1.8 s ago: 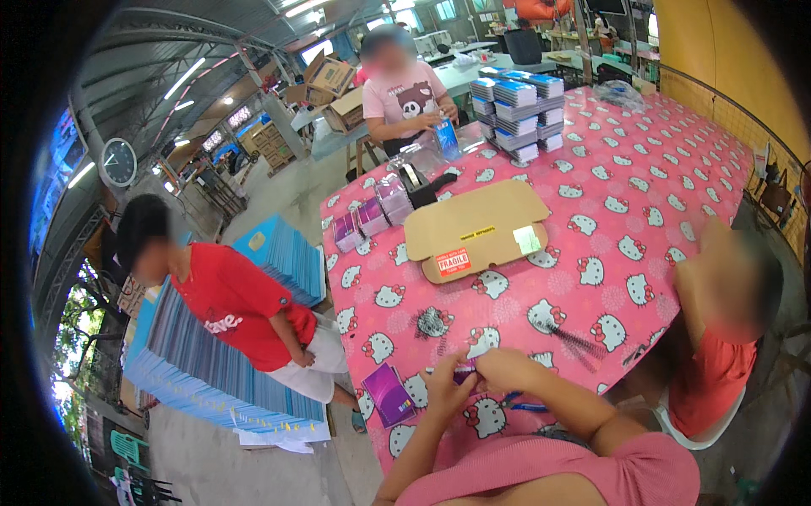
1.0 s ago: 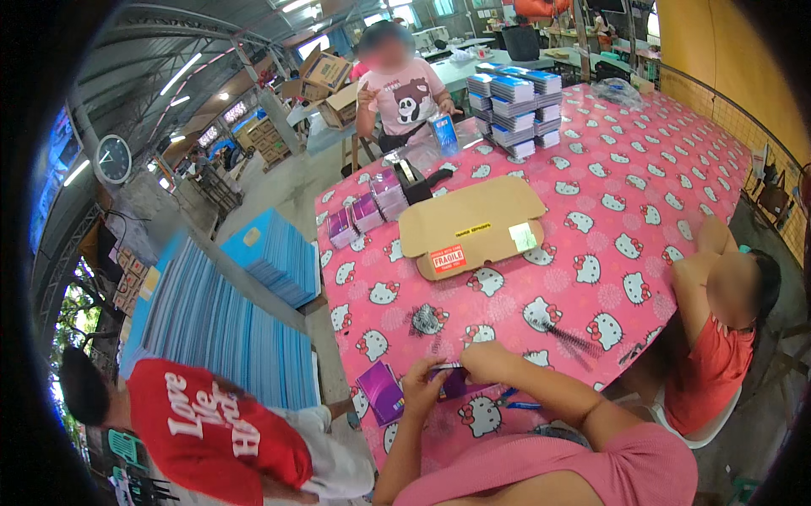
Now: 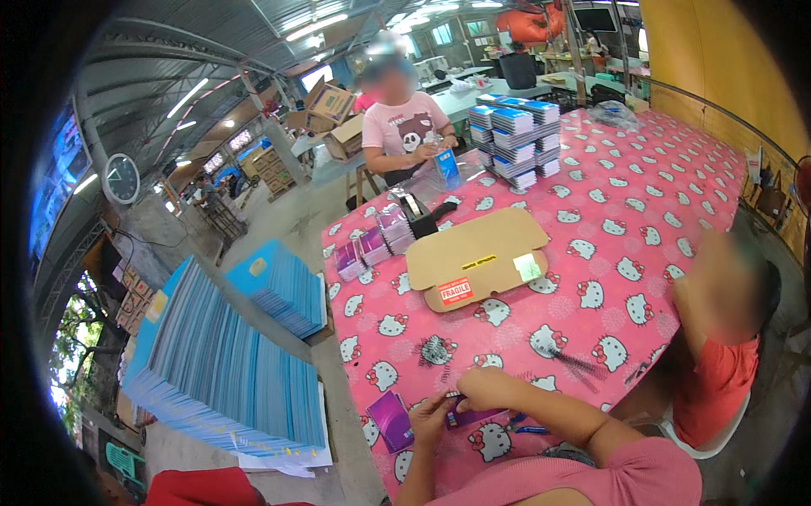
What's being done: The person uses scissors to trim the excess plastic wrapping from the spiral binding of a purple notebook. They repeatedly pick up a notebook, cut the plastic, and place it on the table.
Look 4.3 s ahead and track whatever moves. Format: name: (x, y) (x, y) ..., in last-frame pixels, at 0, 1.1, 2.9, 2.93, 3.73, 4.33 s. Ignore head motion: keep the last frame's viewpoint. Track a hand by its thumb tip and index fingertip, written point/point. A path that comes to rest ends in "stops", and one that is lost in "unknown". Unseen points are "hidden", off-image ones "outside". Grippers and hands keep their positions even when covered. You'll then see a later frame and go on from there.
blue-handled cutting pliers: (523, 424) (539, 412) (494, 345) (493, 346) (474, 349) (480, 351)
purple spiral notebook: (454, 400) (455, 374) (469, 374) (468, 376) (453, 407) (454, 408)
left hand: (451, 402)/(447, 390) (436, 380)/(427, 374) (478, 387)/(463, 365) (471, 380)/(452, 355) (445, 374)/(447, 343) (448, 375)/(448, 347)
right hand: (463, 414)/(467, 396) (536, 435)/(529, 411) (476, 364)/(482, 351) (476, 365)/(482, 353) (476, 364)/(467, 339) (487, 365)/(492, 335)

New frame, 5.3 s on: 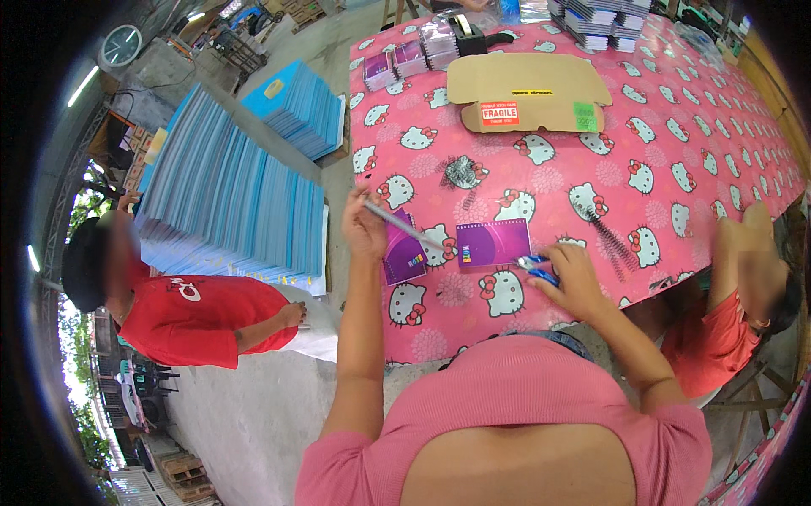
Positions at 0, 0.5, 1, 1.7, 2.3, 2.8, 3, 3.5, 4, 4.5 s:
blue-handled cutting pliers: (537, 268) (545, 292) stops
purple spiral notebook: (494, 243) (494, 243) (494, 243) (494, 243) (510, 237) (515, 234) (520, 234) (511, 221) (512, 221) (499, 227)
left hand: (367, 199)/(367, 185) (423, 243)/(411, 235) (453, 194)/(452, 183) (505, 242)/(501, 220) (510, 235)/(505, 213) (511, 234)/(509, 215) (510, 234)/(508, 217) (470, 204)/(464, 214) (491, 226)/(475, 193) (480, 236)/(457, 202)
right hand: (534, 283)/(544, 254) (541, 307)/(551, 273) (604, 231)/(615, 218) (608, 220)/(609, 213) (603, 219)/(605, 211) (541, 224)/(550, 215) (525, 228)/(533, 218) (545, 217)/(550, 217) (541, 217)/(548, 211) (524, 230)/(527, 215)

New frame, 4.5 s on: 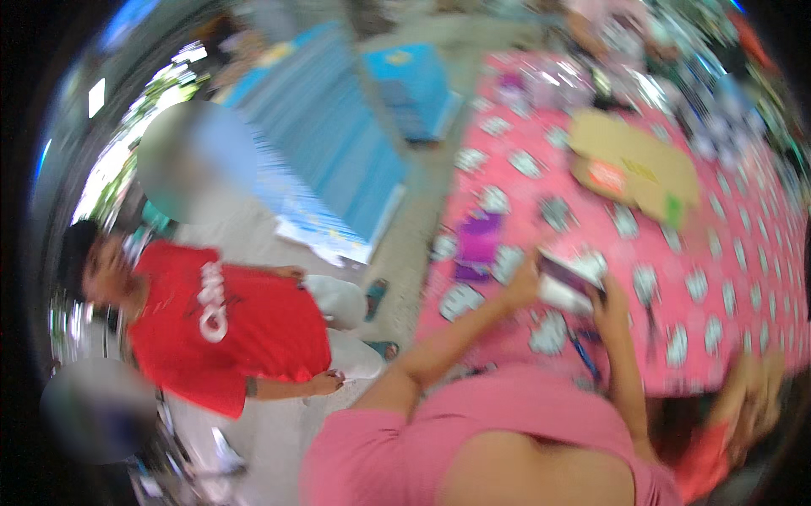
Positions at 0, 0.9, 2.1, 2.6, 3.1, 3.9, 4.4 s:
purple spiral notebook: (568, 276) (575, 283) (571, 278) (566, 278) (580, 287) (584, 288) (586, 290)
left hand: (550, 276)/(542, 238) (536, 262)/(539, 255) (541, 265)/(543, 239) (555, 274)/(550, 249) (565, 280)/(568, 269) (573, 285)/(570, 275) (577, 286)/(570, 275)
right hand: (590, 288)/(597, 276) (589, 292)/(598, 273) (586, 287)/(598, 267) (578, 287)/(579, 262) (583, 290)/(596, 269) (589, 288)/(593, 281) (593, 283)/(593, 276)

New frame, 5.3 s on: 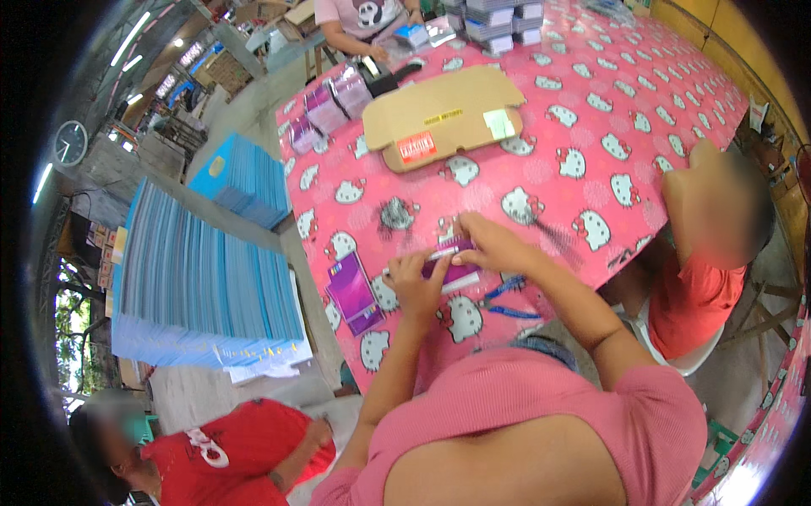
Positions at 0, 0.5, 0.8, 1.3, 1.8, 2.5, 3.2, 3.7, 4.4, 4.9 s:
purple spiral notebook: (449, 259) (444, 266) (443, 265) (445, 261) (439, 269) (435, 270) (426, 265) (417, 267) (416, 274) (424, 260)
left hand: (446, 262)/(432, 255) (445, 265)/(436, 259) (445, 266)/(435, 260) (443, 269)/(435, 258) (443, 268)/(433, 259) (444, 273)/(433, 261) (432, 269)/(421, 243) (420, 268)/(408, 249) (411, 275)/(404, 265) (423, 267)/(417, 253)
right hand: (460, 249)/(454, 233) (450, 258)/(450, 239) (449, 261)/(454, 251) (453, 261)/(456, 248) (453, 263)/(453, 255) (455, 282)/(459, 267) (439, 279)/(444, 262) (429, 284)/(438, 267) (424, 271)/(429, 264) (437, 258)/(438, 250)

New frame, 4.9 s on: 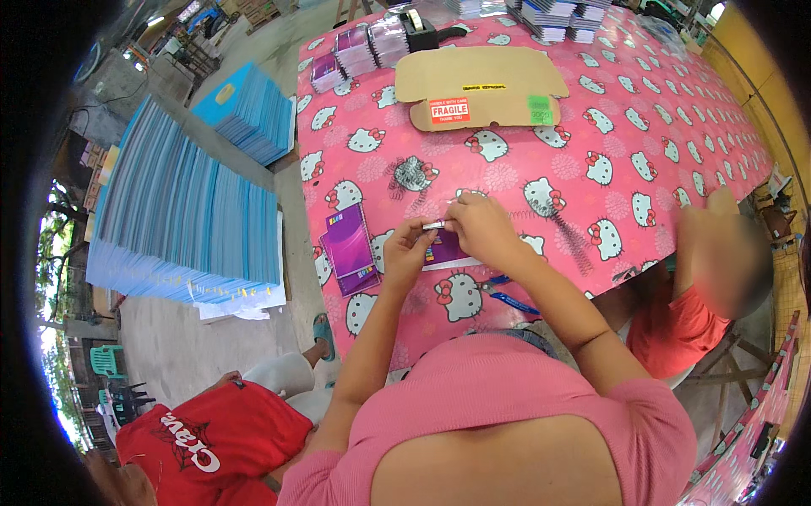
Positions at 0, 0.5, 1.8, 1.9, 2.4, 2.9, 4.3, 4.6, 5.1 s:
blue-handled cutting pliers: (502, 291) (502, 291) (513, 276) (498, 236) (466, 253) (516, 216) (493, 223) (499, 240) (474, 262)
purple spiral notebook: (437, 228) (440, 230) (438, 182) (430, 182) (442, 190) (457, 221) (442, 291) (434, 290) (424, 273)
left hand: (434, 235)/(431, 219) (434, 240)/(433, 225) (426, 199)/(414, 189) (426, 196)/(413, 186) (423, 214)/(413, 207) (476, 261)/(472, 240) (433, 243)/(438, 177) (428, 245)/(427, 178) (418, 238)/(415, 182)
right hand: (452, 229)/(456, 221) (453, 232)/(462, 224) (503, 292)/(506, 263) (487, 259)/(496, 225) (458, 235)/(457, 250) (470, 225)/(475, 220) (474, 213)/(490, 169) (480, 215)/(481, 166) (467, 231)/(475, 203)

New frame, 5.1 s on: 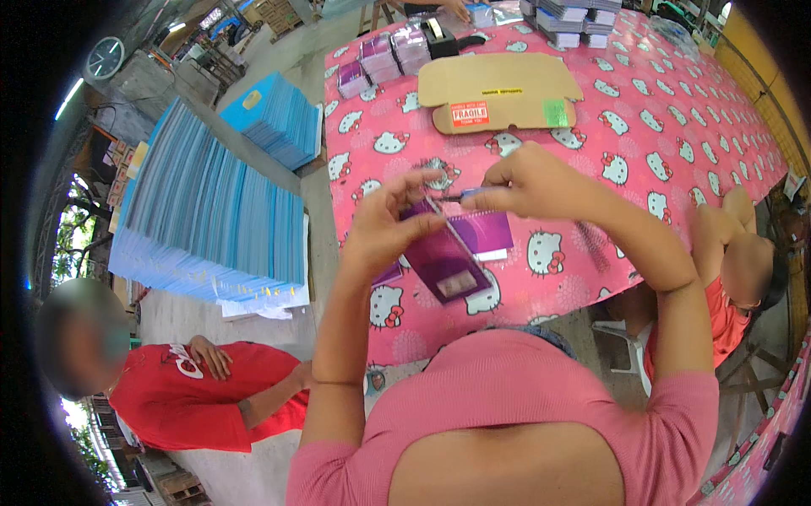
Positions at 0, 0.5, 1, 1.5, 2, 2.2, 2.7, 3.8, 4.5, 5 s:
blue-handled cutting pliers: (474, 197) (516, 285) (528, 288) stops
purple spiral notebook: (442, 252) (354, 217) (374, 221) (369, 245) stops
left hand: (439, 224)/(437, 173) (321, 208)/(313, 198) (332, 220)/(332, 214) (387, 211)/(395, 203) (426, 222)/(414, 208) (447, 243)/(431, 229) (440, 247)/(421, 230) (474, 240)/(470, 236) (479, 242)/(473, 235) (483, 245)/(475, 236)
right hand: (485, 219)/(492, 195) (518, 299)/(521, 267) (387, 235)/(386, 216) (436, 246)/(450, 227) (478, 242)/(502, 226) (480, 240)/(502, 224) (492, 236)/(510, 222) (515, 240)/(523, 220) (566, 221)/(566, 201) (494, 236)/(501, 233)

